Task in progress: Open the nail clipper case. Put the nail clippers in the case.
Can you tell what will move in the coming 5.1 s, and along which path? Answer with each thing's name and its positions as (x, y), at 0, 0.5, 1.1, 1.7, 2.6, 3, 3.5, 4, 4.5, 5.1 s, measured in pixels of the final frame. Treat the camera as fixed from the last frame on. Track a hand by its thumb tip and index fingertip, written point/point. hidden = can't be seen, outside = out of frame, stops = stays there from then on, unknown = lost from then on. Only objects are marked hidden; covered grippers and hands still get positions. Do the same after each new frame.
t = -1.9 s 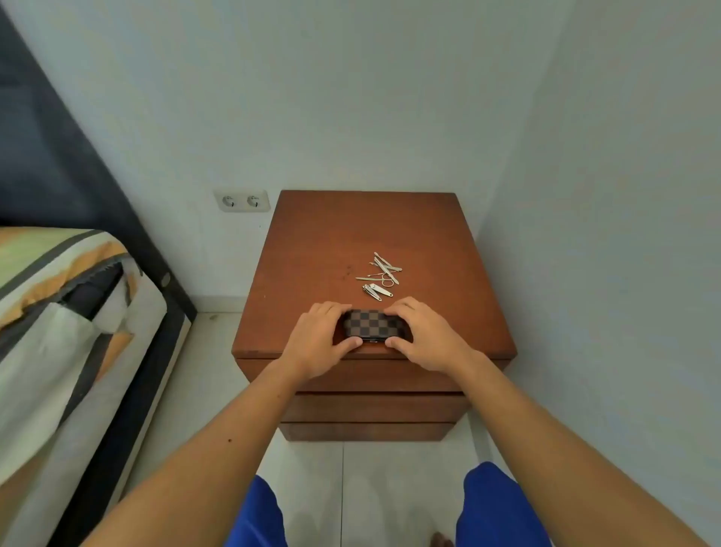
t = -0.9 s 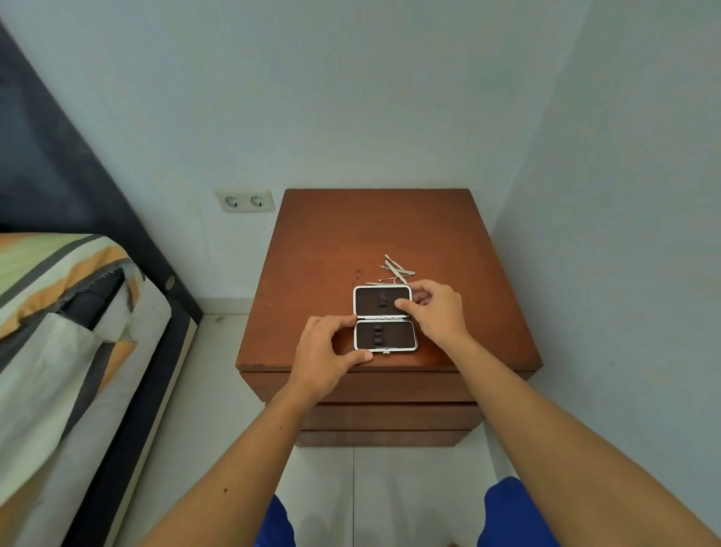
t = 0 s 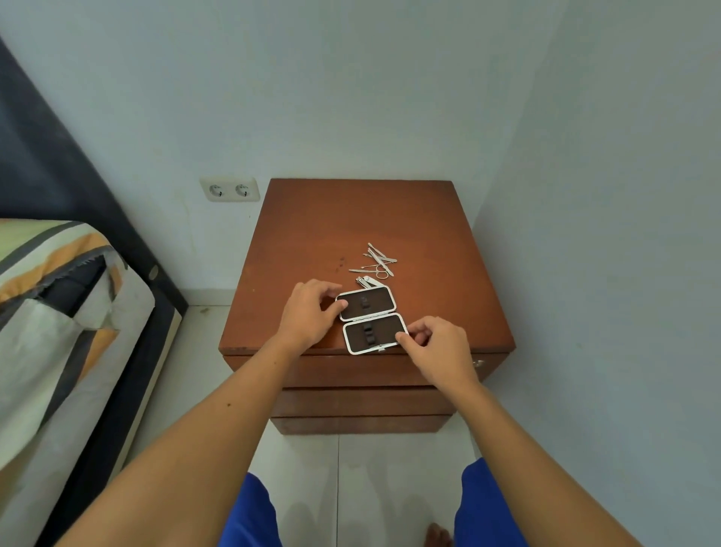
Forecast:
silver nail clipper: (373, 282) (373, 282) (374, 282) (378, 271) (379, 319) (380, 321) stops
silver nail clipper: (363, 283) (363, 283) (363, 283) (363, 283) (363, 283) (363, 283) (352, 289) (358, 278) (392, 313) (394, 323)
left hand: (343, 299)/(340, 286) (339, 345)/(330, 323) (346, 349)/(331, 331) (351, 347)/(339, 292) stops
right hand: (399, 334)/(407, 335) (398, 309)/(396, 313) (387, 288)/(388, 287) (381, 278)/(383, 278) (370, 317)/(379, 306) (378, 337)/(379, 313) (352, 281)/(359, 270) (358, 273)/(366, 266) (387, 310)/(389, 302) (390, 326)/(390, 311)

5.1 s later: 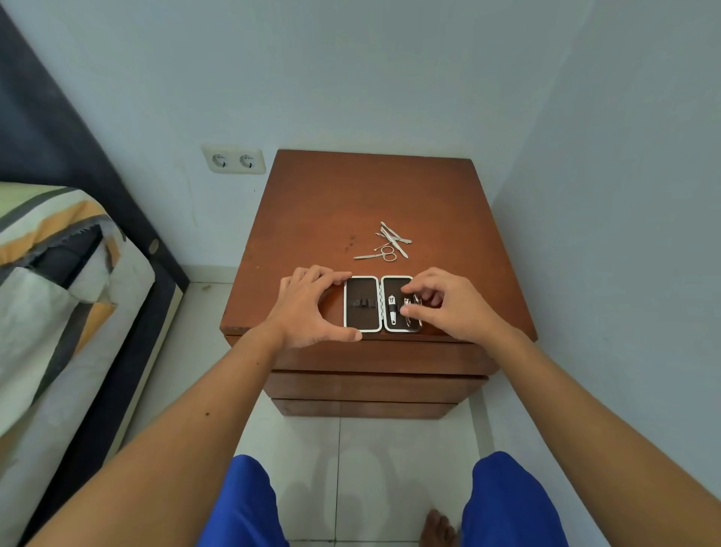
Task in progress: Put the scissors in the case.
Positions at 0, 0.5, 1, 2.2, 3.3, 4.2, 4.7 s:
small silver scissors: (377, 255) (374, 251) (382, 255) (400, 285) (397, 291) (401, 298) (399, 303)
right hand: (403, 312)/(403, 295) (387, 255)/(389, 244) (397, 250)/(399, 245) (394, 275)/(391, 267) (394, 290)/(388, 268) (394, 317)/(394, 279) (400, 265)/(400, 256)

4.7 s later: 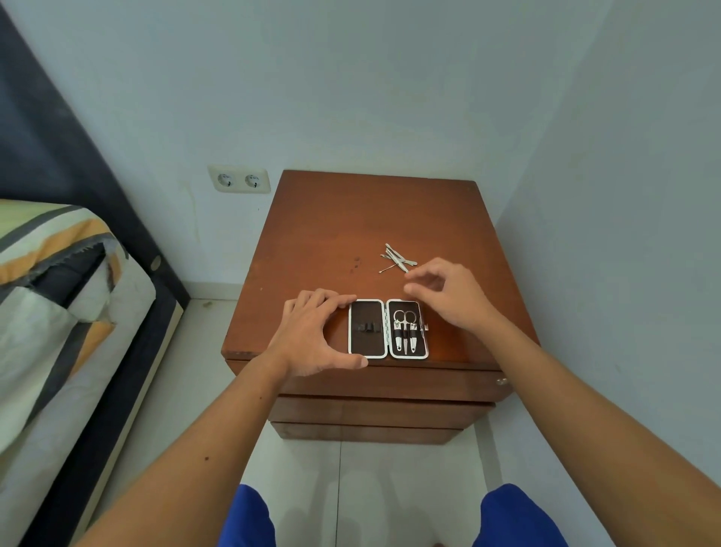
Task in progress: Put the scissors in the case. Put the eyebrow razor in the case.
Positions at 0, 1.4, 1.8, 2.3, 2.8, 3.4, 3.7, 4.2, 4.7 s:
slim silver eyebrow razor: (398, 262) (403, 227) (392, 257) (377, 300) (370, 311) (367, 325) (368, 330) stops
thin metal ear pick: (388, 268) (388, 268) (388, 268) (388, 268) (388, 268) (388, 268) (388, 268) (377, 280) (364, 294)
right hand: (406, 289)/(405, 280) (423, 232)/(425, 221) (410, 245)/(413, 237) (385, 285)/(385, 270) (369, 298)/(371, 283) (363, 340)/(366, 304) (371, 322)/(373, 300) (392, 285)/(391, 292) (387, 288)/(382, 294)

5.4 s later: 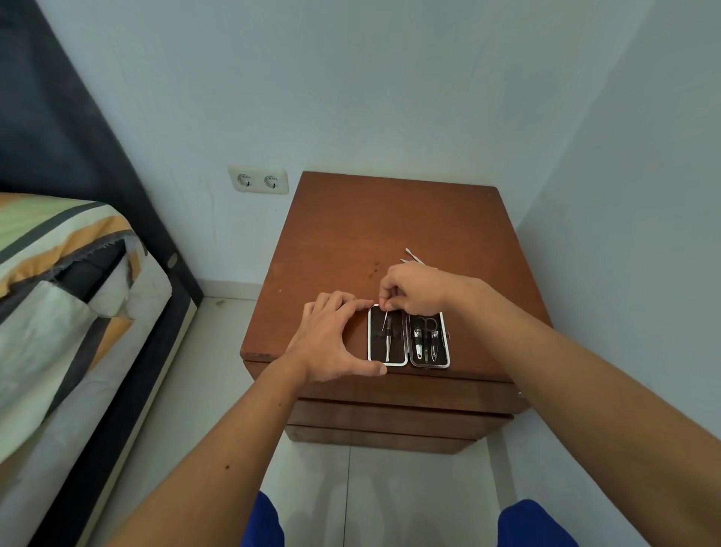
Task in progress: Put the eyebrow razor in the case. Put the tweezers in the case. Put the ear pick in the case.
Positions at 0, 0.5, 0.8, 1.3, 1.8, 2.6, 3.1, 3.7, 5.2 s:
thin metal ear pick: (385, 319) (383, 320) (382, 332) (383, 339) (387, 336) stops
flat silver tweezers: (418, 265) (418, 265) (418, 265) (418, 265) (416, 264) (431, 264) (405, 310) (397, 325) (401, 335)
right hand: (388, 305)/(386, 308) (383, 312)/(380, 299) (383, 320)/(380, 307) (381, 334)/(382, 314) (430, 269)/(433, 267) (449, 255)/(440, 247) (409, 291)/(410, 286) (393, 333)/(393, 305) (436, 276)/(424, 267)

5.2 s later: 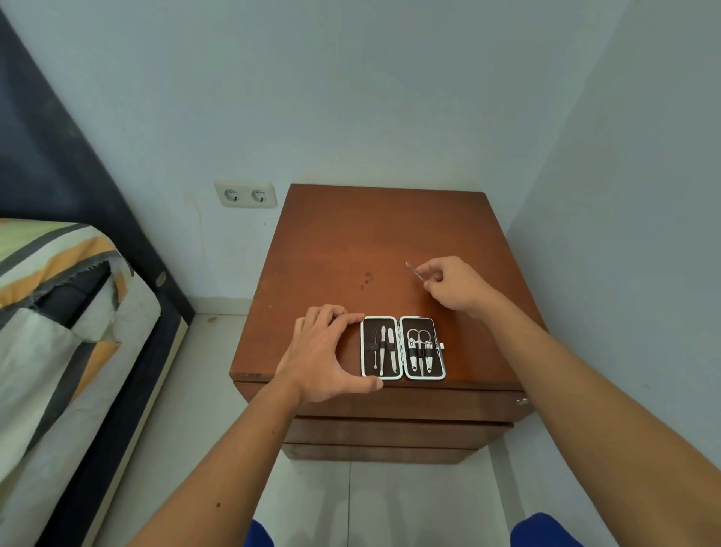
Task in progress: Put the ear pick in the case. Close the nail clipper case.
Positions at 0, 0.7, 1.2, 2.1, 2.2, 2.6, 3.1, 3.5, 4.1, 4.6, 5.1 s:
slim metal cuticle pusher: (416, 273) (377, 297) (367, 326) (363, 340) (362, 342) (362, 350) (394, 342) (394, 342) (394, 342) hidden hidden
left hand: (381, 380)/(362, 312) (382, 380)/(363, 313) (381, 381)/(363, 313) (381, 380)/(362, 314) (381, 381)/(362, 314) (381, 379)/(363, 314) (376, 366)/(362, 314) (361, 334)/(361, 310) (358, 329)/(360, 313) (366, 330)/(370, 309) (379, 371)/(376, 342)
right hand: (428, 284)/(416, 276) (375, 304)/(377, 277) (366, 323)/(376, 306) (367, 342)/(366, 317) (367, 348)/(367, 318) (366, 360)/(365, 324) (442, 330)/(435, 324) (435, 372)/(448, 370) (429, 330)/(428, 318) (435, 318)/(437, 312) (428, 362)/(430, 346)

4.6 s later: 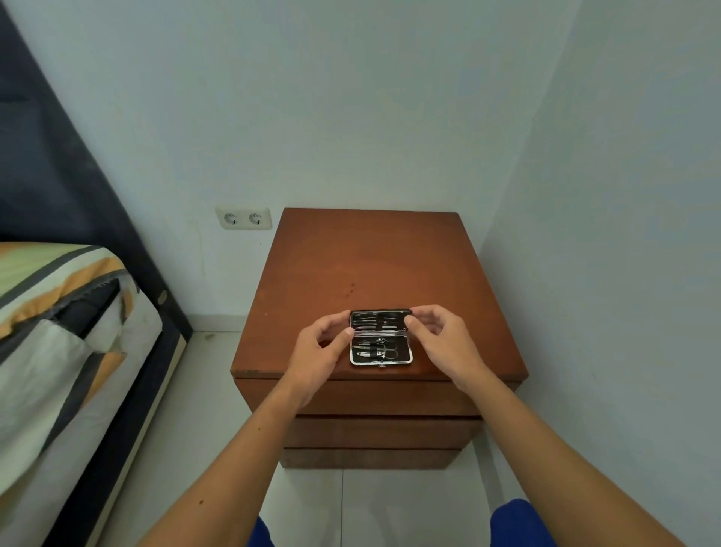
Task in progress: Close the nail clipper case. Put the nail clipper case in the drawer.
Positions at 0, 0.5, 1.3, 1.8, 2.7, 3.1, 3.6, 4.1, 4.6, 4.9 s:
checkered manicure case: (380, 336) (381, 350) (378, 350) (380, 349) (380, 349) (380, 349) (380, 349) (380, 348) (382, 380) (384, 430)
wooden drawer: (377, 397) (377, 397) (377, 397) (377, 397) (384, 437) (387, 489) stops
left hand: (349, 330)/(352, 313) (360, 365)/(357, 340) (365, 355)/(360, 335) (302, 373)/(267, 324) (283, 430)/(234, 397) (269, 493)/(221, 450) (302, 408)/(265, 357) (338, 333)/(320, 299) stops
right hand: (407, 318)/(410, 314) (402, 357)/(404, 343) (394, 357)/(393, 335) (463, 378)/(508, 322) (495, 432)/(518, 406) (511, 494)/(539, 459) (451, 431)/(484, 369) (385, 375)/(384, 323) (389, 407)/(383, 358) (391, 453)/(380, 404)

